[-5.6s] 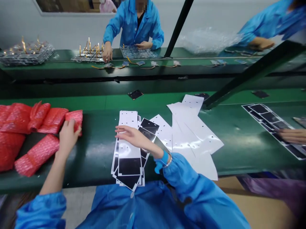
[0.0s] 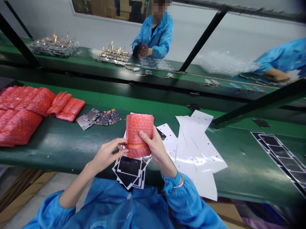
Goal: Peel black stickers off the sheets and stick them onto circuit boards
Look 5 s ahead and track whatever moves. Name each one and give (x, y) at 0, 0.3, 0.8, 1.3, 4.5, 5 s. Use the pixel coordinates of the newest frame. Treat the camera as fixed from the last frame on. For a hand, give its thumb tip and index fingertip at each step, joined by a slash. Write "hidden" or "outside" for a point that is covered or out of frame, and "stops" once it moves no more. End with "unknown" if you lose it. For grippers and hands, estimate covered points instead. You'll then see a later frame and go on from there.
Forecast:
red bubble-wrap packet: (140, 135) (139, 136) (141, 139) (151, 128) (208, 202) (208, 202)
mostly bare white sticker sheet: (130, 163) (130, 163) (130, 163) (130, 163) (136, 138) (134, 135)
black sticker: (129, 166) (129, 166) (129, 166) (129, 166) (136, 159) (136, 156)
left hand: (124, 148)/(127, 145) (126, 145)/(129, 144) (133, 138)/(132, 146) (122, 136)/(119, 142) (131, 168)/(130, 147) (128, 167)/(126, 148)
right hand: (139, 132)/(142, 125) (141, 131)/(140, 127) (137, 134)/(141, 125) (154, 121)/(145, 121) (229, 192)/(241, 207) (134, 159)/(130, 145)

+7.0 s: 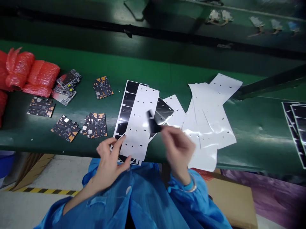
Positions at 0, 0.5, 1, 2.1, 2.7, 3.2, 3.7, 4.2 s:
mostly bare white sticker sheet: (140, 123) (141, 126) (141, 126) (141, 126) (141, 126) (151, 122) (187, 117) (187, 117)
sheet of black stickers: (158, 118) (158, 118) (158, 118) (158, 118) (158, 118) (158, 118) (141, 133) (142, 131)
black sticker: (153, 123) (140, 120) (168, 109) (158, 126) (156, 118) (174, 59) stops
black sticker: (164, 109) (164, 109) (164, 109) (164, 109) (164, 109) (164, 109) (150, 105) (153, 95)
black circuit board: (103, 88) (103, 88) (106, 97) hidden (164, 116) (174, 59) stops
left hand: (126, 153)/(123, 139) (122, 118)/(117, 105) (106, 105)/(103, 90) (139, 147)/(123, 76) (140, 139)/(151, 129) (137, 120)/(146, 105) (135, 146)/(139, 131) (140, 113)/(138, 107)
right hand: (163, 133)/(160, 133) (152, 121)/(154, 124) (175, 117)/(179, 118) (174, 133)/(185, 135) (177, 122)/(172, 125) (145, 148)/(144, 128) (156, 112)/(160, 99) (151, 100)/(155, 88)

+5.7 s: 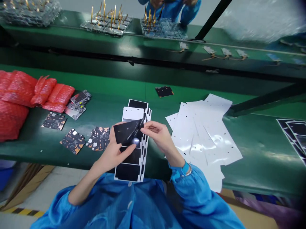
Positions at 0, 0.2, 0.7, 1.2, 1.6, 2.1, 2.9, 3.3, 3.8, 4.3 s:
sheet of black stickers: (130, 146) (131, 145) (131, 145) (131, 145) (131, 145) (131, 145) (131, 145) (131, 145) (131, 142) (137, 147)
black sticker: (128, 132) (130, 130) (152, 128) (140, 148) (147, 146) (151, 144) (154, 145) (156, 132) (156, 89) (156, 89)
black sticker: (131, 126) (131, 125) (131, 125) hidden hidden hidden hidden hidden (133, 124) (138, 126)
black circuit board: (101, 139) (101, 133) (103, 137) (142, 133) (143, 134) (146, 134) (155, 133) (156, 131) (156, 89) (156, 89)
left hand: (134, 145)/(134, 137) (119, 142)/(112, 130) (102, 145)/(97, 130) (139, 161)/(128, 111) (140, 165)/(127, 111) (141, 167)/(131, 110) (142, 165)/(140, 118) (144, 142)/(151, 136) (127, 113)/(120, 113) (131, 138)/(128, 138)
right hand: (141, 128)/(143, 128) (143, 131)/(145, 134) (162, 130)/(166, 133) (155, 145)/(162, 146) (163, 148)/(170, 147) (168, 147)/(177, 149) (168, 148)/(179, 148) (178, 133)/(172, 135) (132, 142)/(132, 125) (142, 144)/(138, 135)

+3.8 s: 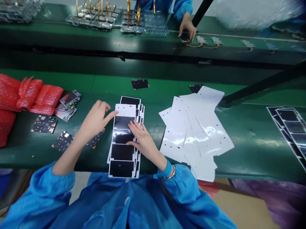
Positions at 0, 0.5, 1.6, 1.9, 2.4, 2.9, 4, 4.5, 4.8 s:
sheet of black stickers: (123, 141) (126, 147) (120, 142) (117, 143) stops
black sticker: (124, 123) (127, 125) (122, 126) (118, 138) (131, 129) (122, 151) (133, 152) (133, 153) (135, 152)
black sticker: (123, 136) (127, 141) hidden hidden (118, 137) hidden hidden hidden hidden
black circuit board: (96, 138) (96, 138) (96, 138) (96, 138) (92, 136) (126, 134) (124, 138) (123, 141) (121, 142)
left hand: (118, 112)/(111, 112) (123, 137)/(121, 137) (126, 139)/(127, 131) (123, 150)/(125, 140) (93, 143)/(75, 124) (126, 165)/(89, 123) (127, 166)/(95, 123) (128, 168)/(93, 124) (128, 171)/(95, 126)
right hand: (126, 141)/(125, 123) (134, 142)/(129, 133) (134, 137)/(130, 137) (132, 136)/(135, 134) (145, 130)/(151, 130) (146, 147)/(151, 147) (154, 147)/(160, 148) (157, 150)/(165, 154) (156, 149)/(165, 152)

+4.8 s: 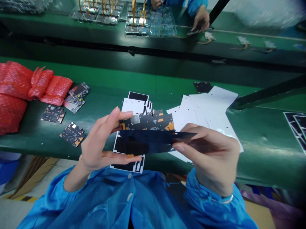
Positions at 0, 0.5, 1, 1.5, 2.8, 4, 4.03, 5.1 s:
sheet of black stickers: (130, 135) (130, 135) (129, 130) (132, 129) stops
black sticker: (154, 141) (149, 128) (151, 78) stops
black sticker: hidden hidden (130, 127) (134, 125) (125, 131) (146, 129) (145, 130) (144, 134)
black circuit board: hidden (146, 126) (151, 78) stops
black circuit board: (73, 134) (73, 134) (73, 134) (73, 134) (73, 134) (107, 123) (111, 124) (123, 117)
left hand: (138, 163)/(113, 112) (136, 148)/(143, 141) (135, 107)/(132, 93) (128, 134)/(128, 136) (127, 143)/(130, 135) (109, 134)/(103, 115) (112, 136)/(106, 115) (136, 154)/(118, 107)
right hand: (169, 143)/(180, 146) (170, 134)/(167, 137) (127, 139)/(127, 120) (133, 134)/(129, 129) (138, 128)/(138, 122) (154, 129)/(158, 130) (154, 129)/(158, 131) (155, 136)/(163, 134)

